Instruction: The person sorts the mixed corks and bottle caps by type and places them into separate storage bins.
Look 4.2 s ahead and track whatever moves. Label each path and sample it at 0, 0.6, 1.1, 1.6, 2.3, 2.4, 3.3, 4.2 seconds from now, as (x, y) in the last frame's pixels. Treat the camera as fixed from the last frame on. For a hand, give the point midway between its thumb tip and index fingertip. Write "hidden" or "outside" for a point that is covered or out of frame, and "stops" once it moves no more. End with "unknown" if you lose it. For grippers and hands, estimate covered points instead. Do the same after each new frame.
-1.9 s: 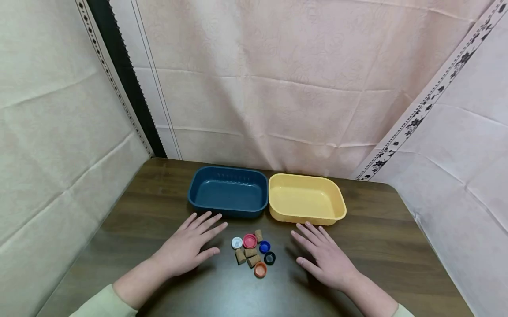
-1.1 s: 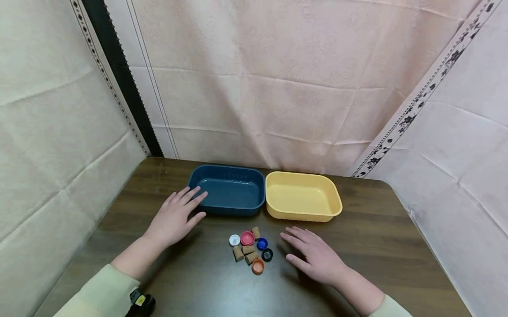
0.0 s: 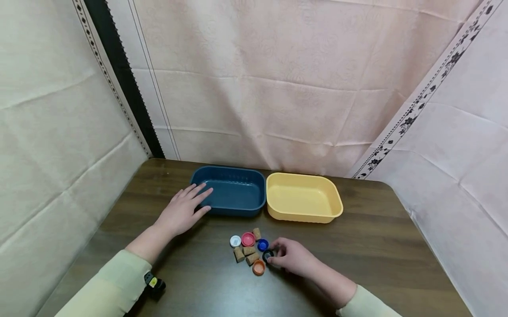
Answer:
black bottle cap: (268, 256) (268, 255) (268, 255) (269, 251) (273, 237) (272, 236) (259, 206) (234, 185)
right hand: (266, 256) (264, 259) (264, 258) (266, 251) (270, 238) (269, 239) (255, 211) (231, 187)

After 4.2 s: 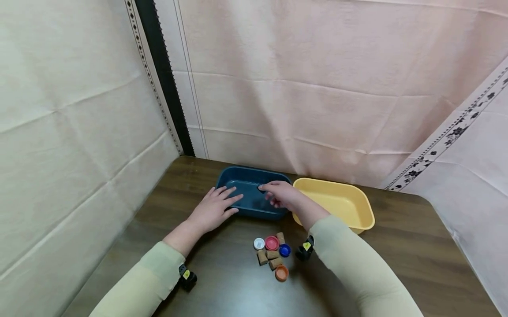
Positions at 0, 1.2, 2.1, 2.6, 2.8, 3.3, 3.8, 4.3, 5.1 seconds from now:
black bottle cap: (261, 188) (248, 187) stops
right hand: (258, 189) (247, 188) (245, 186) (249, 177) (255, 177) (266, 202) (284, 245) (283, 260) (277, 273)

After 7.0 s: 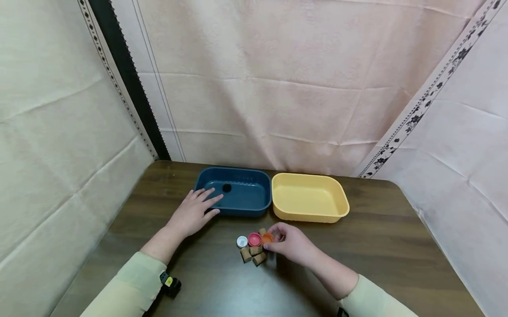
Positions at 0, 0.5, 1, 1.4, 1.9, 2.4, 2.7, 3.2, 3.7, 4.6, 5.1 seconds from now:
orange bottle cap: (268, 239) (255, 206) (243, 188) (241, 180) (237, 183) (237, 187) stops
right hand: (264, 239) (252, 208) (242, 189) (239, 181) (235, 184) (235, 188) (235, 190) (236, 186) (237, 179) (261, 213) (272, 231)

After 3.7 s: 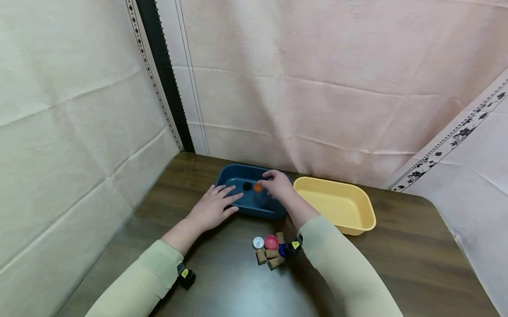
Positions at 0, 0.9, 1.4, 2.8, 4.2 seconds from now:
blue bottle cap: (283, 250) (283, 250) (283, 250) (284, 251) (291, 240)
right hand: (259, 179) (281, 216) (290, 236) (282, 252) (288, 240)

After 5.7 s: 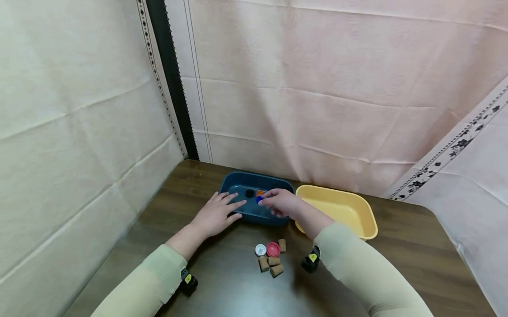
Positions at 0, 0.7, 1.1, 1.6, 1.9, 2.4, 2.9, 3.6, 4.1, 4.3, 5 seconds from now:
blue bottle cap: (260, 200) (249, 203) stops
right hand: (258, 201) (247, 205) (247, 203) (247, 201) (248, 198) (258, 196) (275, 224) (287, 245) (273, 247) (265, 247) (257, 251)

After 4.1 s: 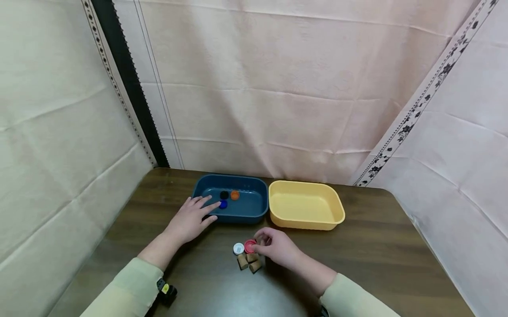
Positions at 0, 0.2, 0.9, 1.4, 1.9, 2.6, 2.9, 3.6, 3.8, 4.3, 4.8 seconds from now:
white bottle cap: (239, 248) (239, 248) (239, 247) (238, 244) (245, 239) (249, 235) (246, 224) (240, 203) (239, 202) (235, 199) (237, 204)
right hand: (250, 243) (242, 245) (235, 251) (235, 246) (242, 240) (246, 236) (244, 224) (237, 204) stops

